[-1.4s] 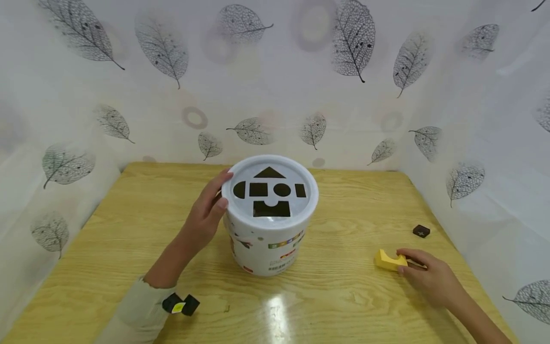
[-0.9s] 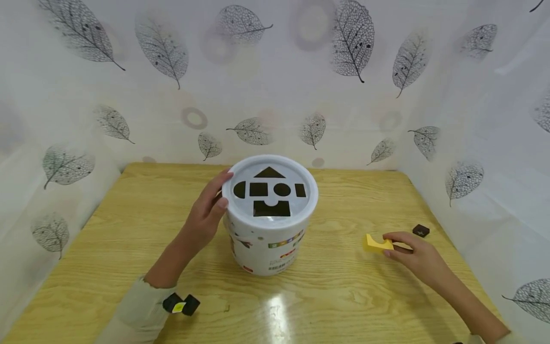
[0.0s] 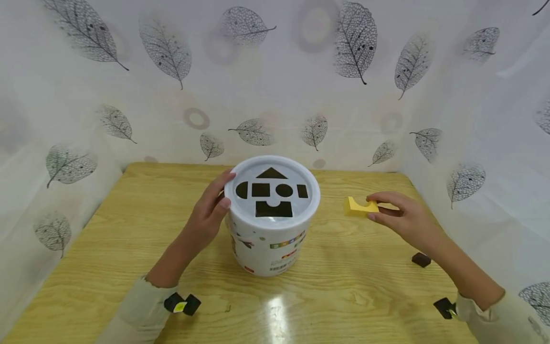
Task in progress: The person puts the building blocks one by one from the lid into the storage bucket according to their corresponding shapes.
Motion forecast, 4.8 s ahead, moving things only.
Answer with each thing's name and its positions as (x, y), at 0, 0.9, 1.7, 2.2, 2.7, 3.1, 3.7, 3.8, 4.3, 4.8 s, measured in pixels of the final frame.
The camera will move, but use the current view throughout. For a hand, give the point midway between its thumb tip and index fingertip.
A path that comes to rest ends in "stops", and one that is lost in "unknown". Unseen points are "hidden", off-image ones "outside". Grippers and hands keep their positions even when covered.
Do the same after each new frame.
yellow arch block: (361, 207) (327, 186) (280, 202) (273, 205) (273, 206) hidden hidden hidden hidden hidden
right hand: (368, 208) (336, 186) (288, 203) (280, 207) (280, 209) (282, 206) (327, 194) (336, 194) (378, 202) (407, 210)

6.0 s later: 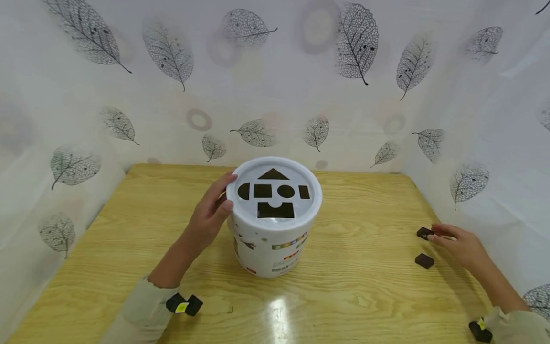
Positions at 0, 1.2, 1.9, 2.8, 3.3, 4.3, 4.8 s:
dark brown rectangular block: (424, 233) (421, 235) (420, 236) (417, 227) (393, 210) (338, 181) (318, 179)
right hand: (430, 232) (423, 231) (419, 232) (415, 224) (395, 208) (340, 180) (319, 178)

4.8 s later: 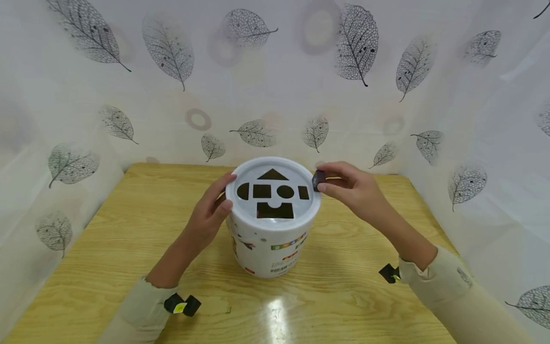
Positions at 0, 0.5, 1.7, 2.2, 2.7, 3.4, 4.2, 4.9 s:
dark brown rectangular block: (319, 180) (306, 184) hidden hidden hidden hidden hidden hidden
right hand: (319, 179) (305, 183) (331, 189) (383, 206) (416, 226) (426, 254) (423, 259) (420, 257)

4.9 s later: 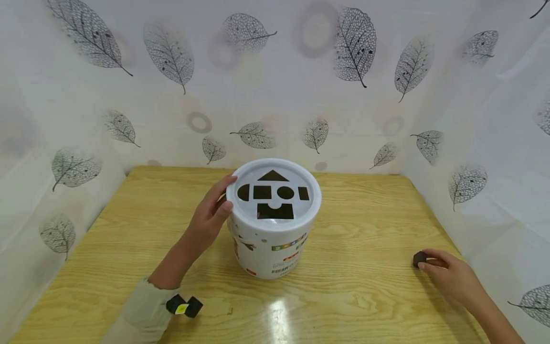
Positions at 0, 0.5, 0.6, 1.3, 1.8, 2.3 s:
dark brown rectangular block: (419, 259) (409, 241) (405, 237) (372, 207) (333, 192) (311, 183)
right hand: (421, 257) (411, 239) (407, 235) (374, 206) (336, 192) (311, 184)

